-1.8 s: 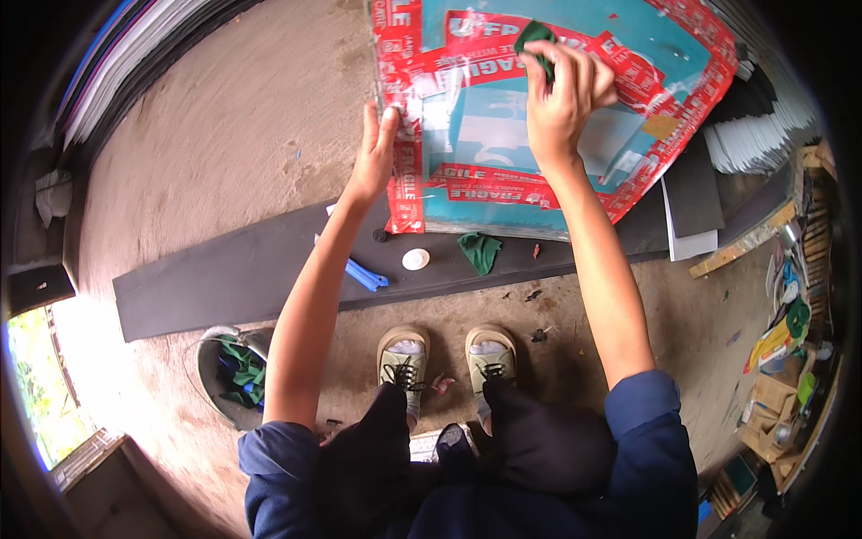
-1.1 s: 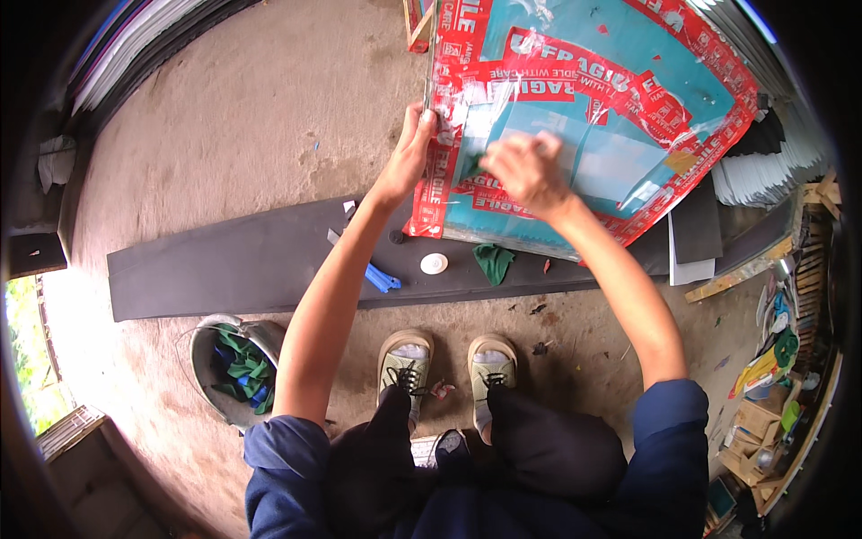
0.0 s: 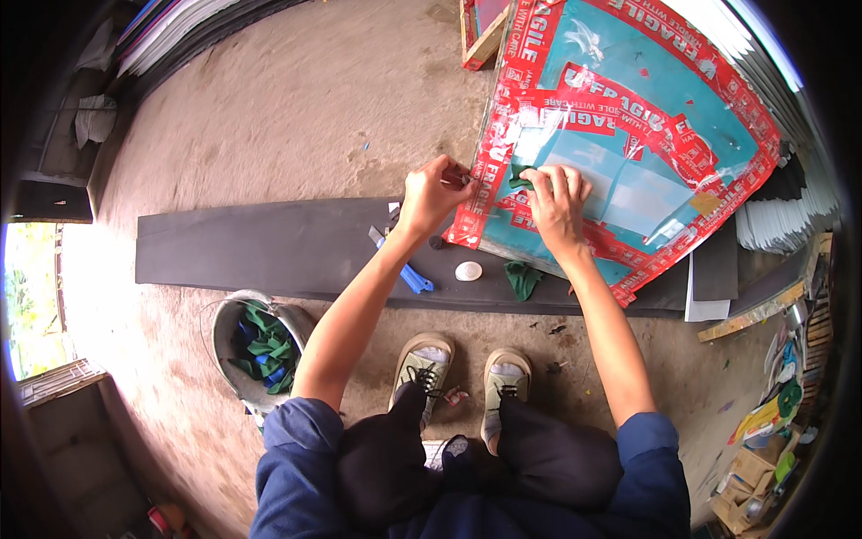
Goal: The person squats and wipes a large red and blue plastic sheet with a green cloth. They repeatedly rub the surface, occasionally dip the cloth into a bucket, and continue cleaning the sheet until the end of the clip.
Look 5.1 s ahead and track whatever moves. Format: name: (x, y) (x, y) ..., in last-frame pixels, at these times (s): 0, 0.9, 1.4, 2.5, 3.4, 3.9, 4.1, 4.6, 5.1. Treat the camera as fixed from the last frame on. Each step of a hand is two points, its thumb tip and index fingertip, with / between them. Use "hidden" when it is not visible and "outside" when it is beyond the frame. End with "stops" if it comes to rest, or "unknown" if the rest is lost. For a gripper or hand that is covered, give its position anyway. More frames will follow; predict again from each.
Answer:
small green cloth: (521, 177) (497, 270) (497, 270) (497, 270) (612, 218) (557, 185) (576, 154) (603, 170) (616, 144)
left hand: (476, 185)/(462, 175) (476, 188)/(455, 188) (466, 179)/(457, 193) (414, 219)/(412, 213) (477, 116)/(484, 128) (477, 116)/(483, 130) (477, 118)/(482, 131) stops
right hand: (530, 189)/(525, 175) (507, 210)/(500, 189) (510, 218)/(498, 197) (508, 245)/(503, 229) (601, 224)/(616, 208) (568, 190)/(560, 182) (582, 183)/(575, 173) (611, 185)/(606, 175) (613, 166)/(612, 153)

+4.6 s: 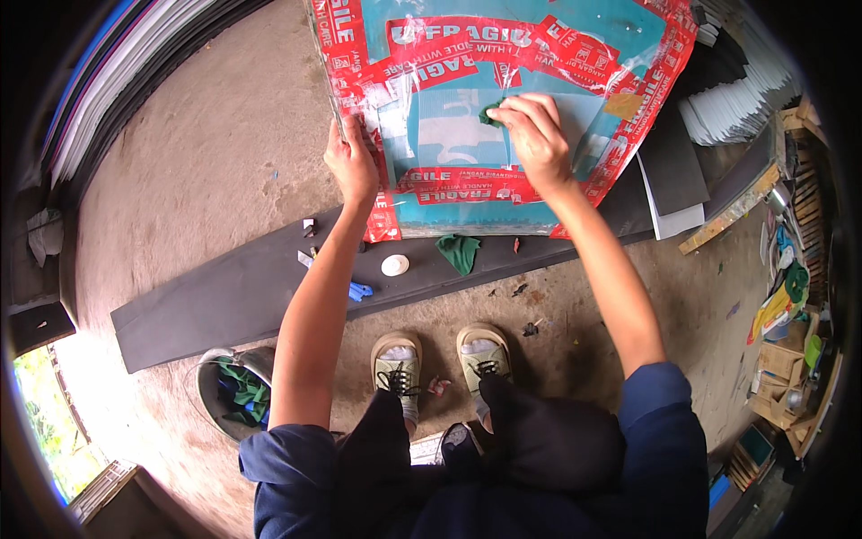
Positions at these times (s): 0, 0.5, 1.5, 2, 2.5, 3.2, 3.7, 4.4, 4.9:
small green cloth: (493, 115) (494, 82) (452, 246) (426, 314) stops
small green cloth: (458, 252) (458, 252) (458, 252) (458, 252) (494, 269) (530, 252) (486, 241) (619, 103) (545, 115)
small white plastic bottle: (395, 265) (395, 265) (395, 265) (395, 265) (410, 262) (498, 259) (471, 242) (410, 250) (412, 251)
left hand: (347, 116)/(362, 126) (344, 118)/(357, 125) (371, 153)/(371, 145) (381, 270)/(367, 239) (418, 276)/(401, 246) (502, 281)/(482, 240) (472, 259)/(464, 230) (422, 258)/(411, 236) (313, 139)/(312, 120)
right hand: (513, 127)/(501, 119) (504, 106)/(493, 93) (458, 246)/(451, 242) (461, 241)/(456, 234) (502, 262)/(508, 249) (536, 239)/(528, 223) (502, 232)/(490, 222) (604, 112)/(615, 109) (533, 145)/(532, 107)

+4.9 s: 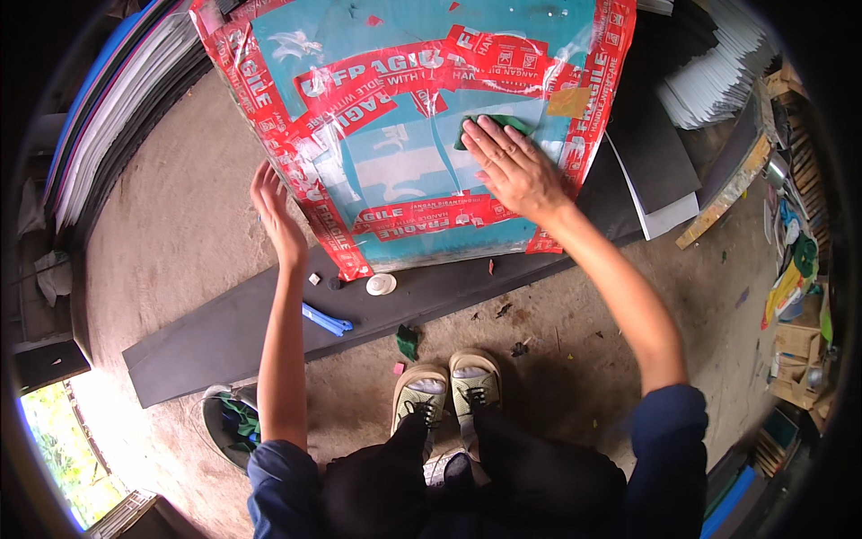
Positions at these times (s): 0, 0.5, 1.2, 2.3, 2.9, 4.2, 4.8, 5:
small green cloth: (493, 129) (480, 130) (493, 145) (517, 173) (546, 179) (517, 172) (546, 110) (548, 122)
left hand: (272, 189)/(273, 168) (269, 160)/(300, 170) (271, 158)/(302, 168) (269, 158)/(298, 169) (265, 161)/(295, 165) stops
right hand: (488, 163)/(476, 124) (506, 161)/(470, 130) (513, 179)/(483, 176) (521, 203)/(500, 164) (501, 220)/(521, 173) (521, 170)/(514, 163) (543, 117)/(534, 111) (528, 149)/(519, 147)

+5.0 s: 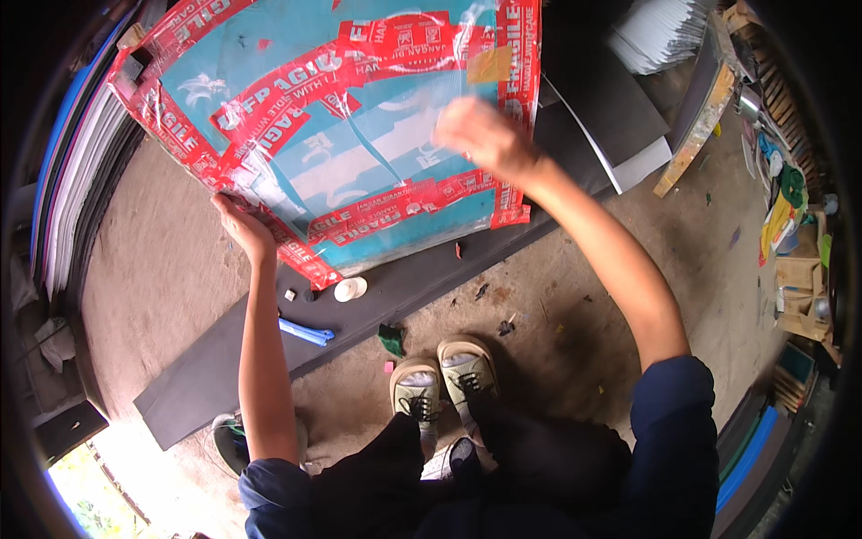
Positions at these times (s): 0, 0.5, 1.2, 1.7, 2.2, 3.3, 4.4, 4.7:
teal screen frame edged with red fragile tape: (352, 116) (360, 114) (364, 112) (369, 111) (372, 109) (372, 109) (368, 118) (366, 114)
small green cloth: (391, 338) (391, 338) (391, 338) (391, 338) (391, 338) (477, 91) hidden hidden
small green cloth: (474, 93) (488, 121) (447, 149) (387, 90) (423, 263) (438, 256) stops
left hand: (212, 197)/(241, 189) (218, 194)/(250, 195) (224, 193)/(254, 194) (231, 191)/(258, 195) (300, 275)/(286, 268) (271, 261)/(256, 251) (263, 226)/(263, 220) (266, 222)/(261, 217)
right hand: (464, 126)/(452, 126) (472, 134)/(466, 137) (452, 165)/(455, 173) (398, 106)/(386, 111) (435, 263)/(426, 262) (470, 107)/(483, 93) (398, 189)/(394, 127) (386, 164)/(376, 99)

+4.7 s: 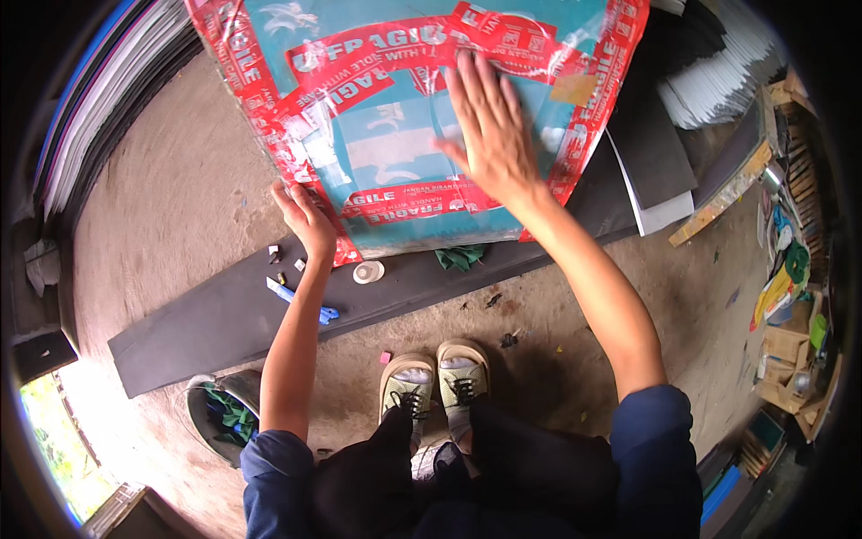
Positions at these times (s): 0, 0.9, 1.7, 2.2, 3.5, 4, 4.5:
teal screen frame edged with red fragile tape: (430, 97) (432, 96) (428, 95) (419, 97) (407, 98) stops
small green cloth: hidden hidden hidden hidden (510, 144) (490, 188) (518, 125)
left hand: (293, 184)/(287, 178) (297, 185)/(289, 175) (296, 186)/(287, 176) (290, 186)/(267, 181) stops
right hand: (439, 153)/(449, 85) (433, 198)/(424, 135) (421, 178)/(424, 114) (471, 199)/(491, 144) (509, 159)/(515, 139) (501, 184)/(497, 184) (531, 134)/(525, 125)

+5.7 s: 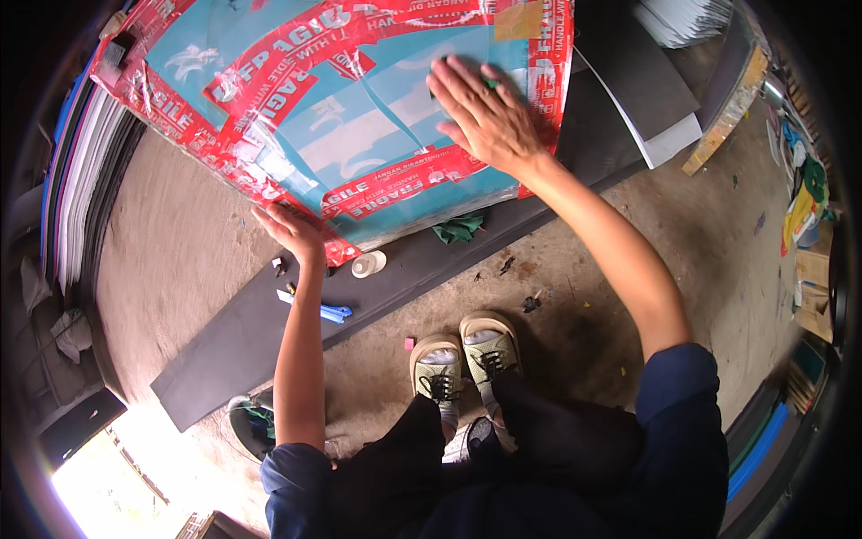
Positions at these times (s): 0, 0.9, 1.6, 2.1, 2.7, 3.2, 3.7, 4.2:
teal screen frame edged with red fragile tape: (361, 78) (373, 83) (399, 73) (406, 68) (400, 64) (381, 78) (386, 76) (401, 71)
left hand: (267, 203)/(248, 203) (278, 197)/(262, 196) (283, 192)/(276, 185) (292, 188)/(287, 181) (288, 193)/(282, 184) (285, 196)/(271, 192) (283, 199)/(276, 198) (293, 197)/(294, 184)
right hand: (443, 139)/(432, 89) (468, 161)/(425, 130) (378, 185)/(339, 137) (349, 166)/(302, 139) (389, 44)/outside (454, 163)/(455, 123) (443, 186)/(439, 149) (431, 208)/(407, 203)

